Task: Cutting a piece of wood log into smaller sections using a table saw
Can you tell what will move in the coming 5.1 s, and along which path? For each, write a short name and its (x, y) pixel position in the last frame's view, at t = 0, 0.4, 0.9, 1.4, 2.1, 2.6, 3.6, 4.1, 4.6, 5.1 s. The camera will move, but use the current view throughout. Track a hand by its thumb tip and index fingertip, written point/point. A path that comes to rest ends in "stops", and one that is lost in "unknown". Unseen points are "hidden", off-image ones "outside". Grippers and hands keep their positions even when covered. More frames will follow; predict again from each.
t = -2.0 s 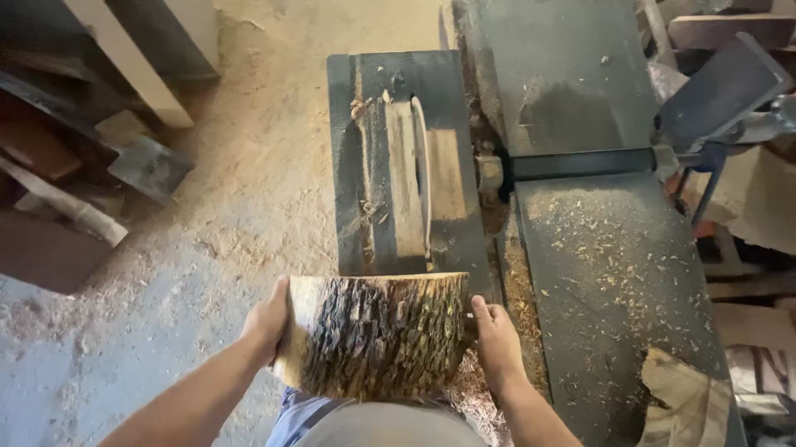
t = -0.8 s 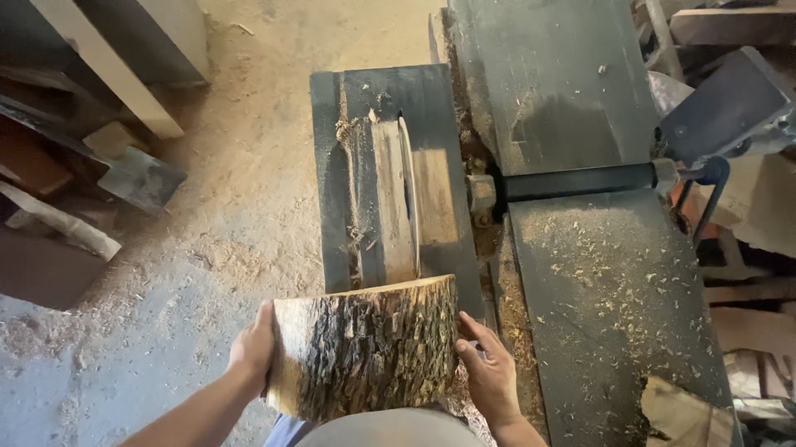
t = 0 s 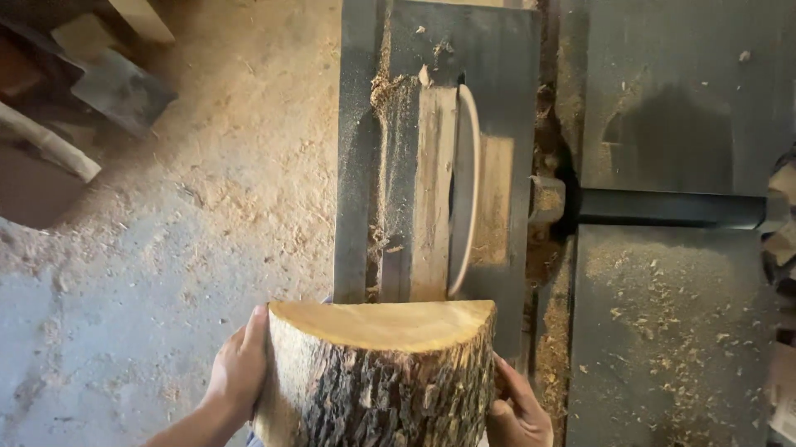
half log with dark rough bark: (377, 379) (375, 375) (375, 371) (373, 368) (365, 386) (368, 434) (351, 441) (354, 426) (354, 414) (355, 400)
left hand: (257, 307)/(275, 324) (255, 301)/(276, 322) (256, 298)/(278, 326) (255, 293)/(276, 323) (247, 305)/(267, 324) outside outside outside outside outside
right hand: (494, 398)/(501, 363) (495, 394)/(503, 362) (492, 396)/(503, 361) (491, 395)/(500, 361) (490, 395)/(491, 352) outside/(494, 387) outside/(476, 438) outside/(473, 419) (461, 434)/(477, 408) (462, 420)/(477, 398)

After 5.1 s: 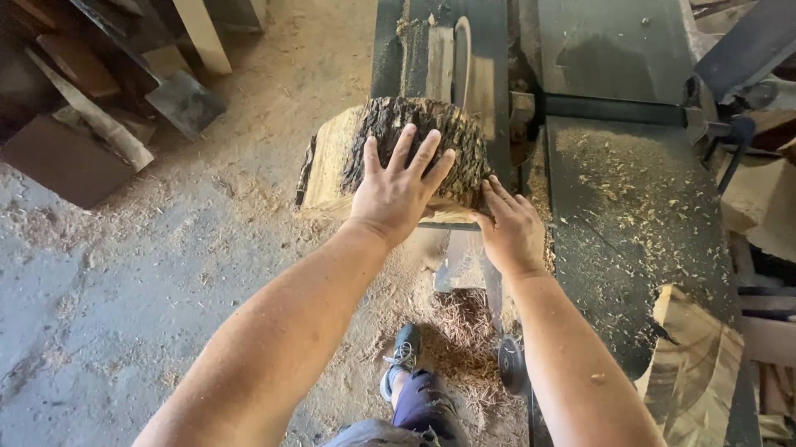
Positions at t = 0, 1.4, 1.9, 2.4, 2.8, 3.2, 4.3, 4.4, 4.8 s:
half log with dark rough bark: (393, 159) (391, 146) (389, 139) (388, 135) (388, 130) (388, 128) (390, 122) stops
left hand: (420, 211)/(448, 157) (410, 177)/(445, 139) (417, 167)/(451, 127) (414, 163)/(451, 121) (415, 162)/(450, 117) (423, 165)/(452, 113) (418, 151)/(452, 106) (425, 156)/(453, 107) (401, 156)/(452, 105)
right hand: (472, 214)/(482, 184) (477, 194)/(482, 165) (477, 189)/(484, 160) (473, 184)/(483, 156) (475, 180)/(482, 152) (474, 176)/(483, 148) (472, 171)/(482, 142) (467, 172)/(485, 138) (473, 184)/(479, 172)

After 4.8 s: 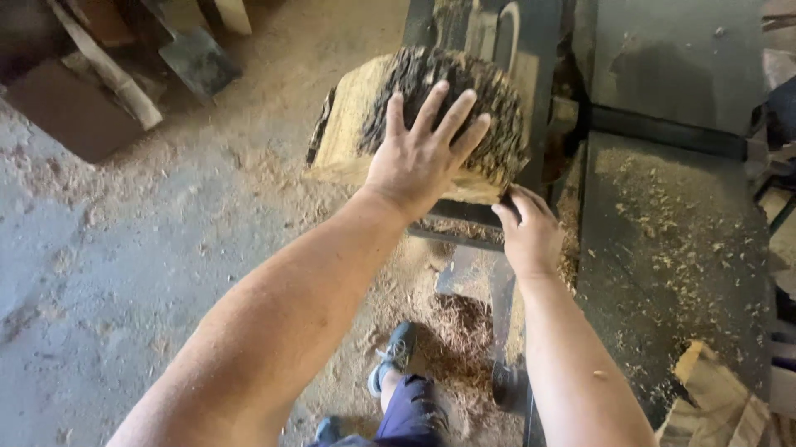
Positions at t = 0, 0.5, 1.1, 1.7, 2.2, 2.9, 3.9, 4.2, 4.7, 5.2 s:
left hand: (418, 168)/(486, 117) (444, 181)/(481, 124) (446, 159)/(489, 115) (448, 177)/(487, 111) (473, 188)/(484, 120) (467, 169)/(486, 136) (458, 150)/(484, 136) (453, 147)/(485, 133) (452, 145)/(485, 131) (456, 141)/(485, 130)

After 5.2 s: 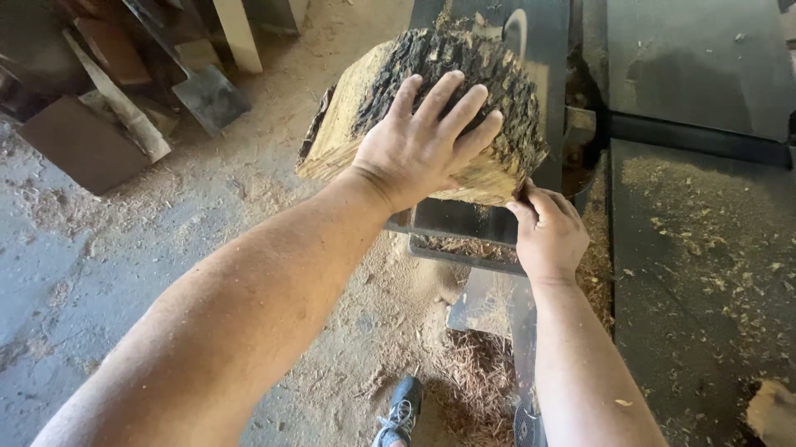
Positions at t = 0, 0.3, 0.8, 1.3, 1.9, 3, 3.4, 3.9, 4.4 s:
half log with dark rough bark: (424, 115) (425, 115) (426, 113) (419, 111) (401, 110) (397, 106) (397, 102) stops
left hand: (461, 133)/(495, 115) (456, 153)/(498, 113) (475, 144)/(496, 111) (468, 153)/(487, 115) (468, 135)/(480, 113) (461, 126)/(485, 103) stops
right hand: (515, 198)/(521, 190) (514, 197)/(521, 189) (512, 194)/(523, 187) (633, 127)/(589, 104) (589, 83)/(547, 83) stops

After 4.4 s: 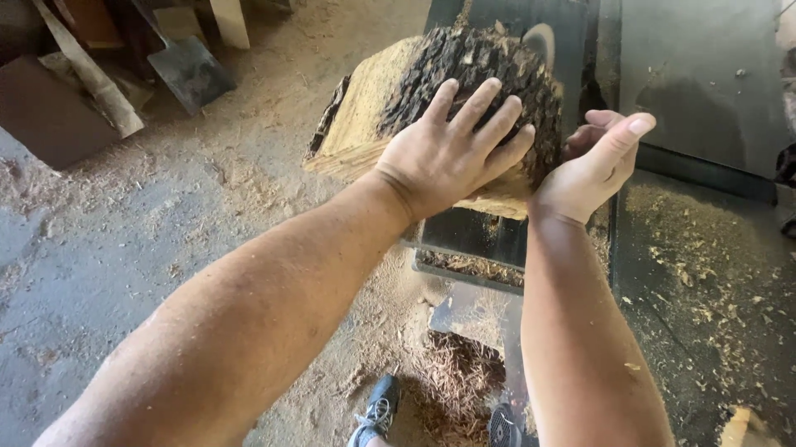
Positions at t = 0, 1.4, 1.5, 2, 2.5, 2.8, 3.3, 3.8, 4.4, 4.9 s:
half log with dark rough bark: (435, 119) (447, 115) (446, 114) (451, 113) (450, 110) (453, 101) (453, 108) (448, 109) stops
left hand: (497, 149)/(529, 129) (503, 149)/(531, 128) (502, 145)/(532, 128) (502, 151)/(534, 126) (474, 145)/(535, 121) (467, 184)/(534, 121) (499, 161)/(534, 123) (469, 185)/(524, 128) (468, 184)/(524, 127) (497, 141)/(529, 121)
right hand: (648, 130)/(586, 122) (650, 125)/(586, 121) (650, 125)/(587, 119) (652, 123)/(588, 120) (638, 111)/(582, 120) (640, 93)/(586, 112) (634, 106)/(585, 119) stops

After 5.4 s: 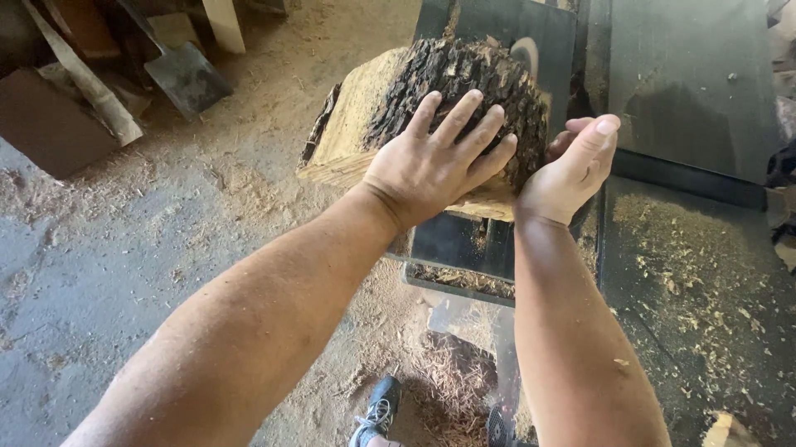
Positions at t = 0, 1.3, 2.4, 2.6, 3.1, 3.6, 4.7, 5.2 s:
half log with dark rough bark: (427, 125) (423, 119) (424, 101) (425, 91) (429, 96) (437, 85) (425, 73) (425, 68)
left hand: (481, 155)/(510, 140) (485, 162)/(506, 135) (477, 133)/(519, 102) (486, 117)/(523, 91) (466, 166)/(511, 109) (464, 167)/(517, 105) (482, 114)/(515, 86) (477, 129)/(516, 75)
right hand: (609, 125)/(569, 133) (603, 109)/(568, 121) (596, 71)/(563, 97) (592, 67)/(566, 91) (577, 157)/(556, 139) (577, 140)/(553, 128) (578, 122)/(559, 109) (576, 113)/(557, 101)

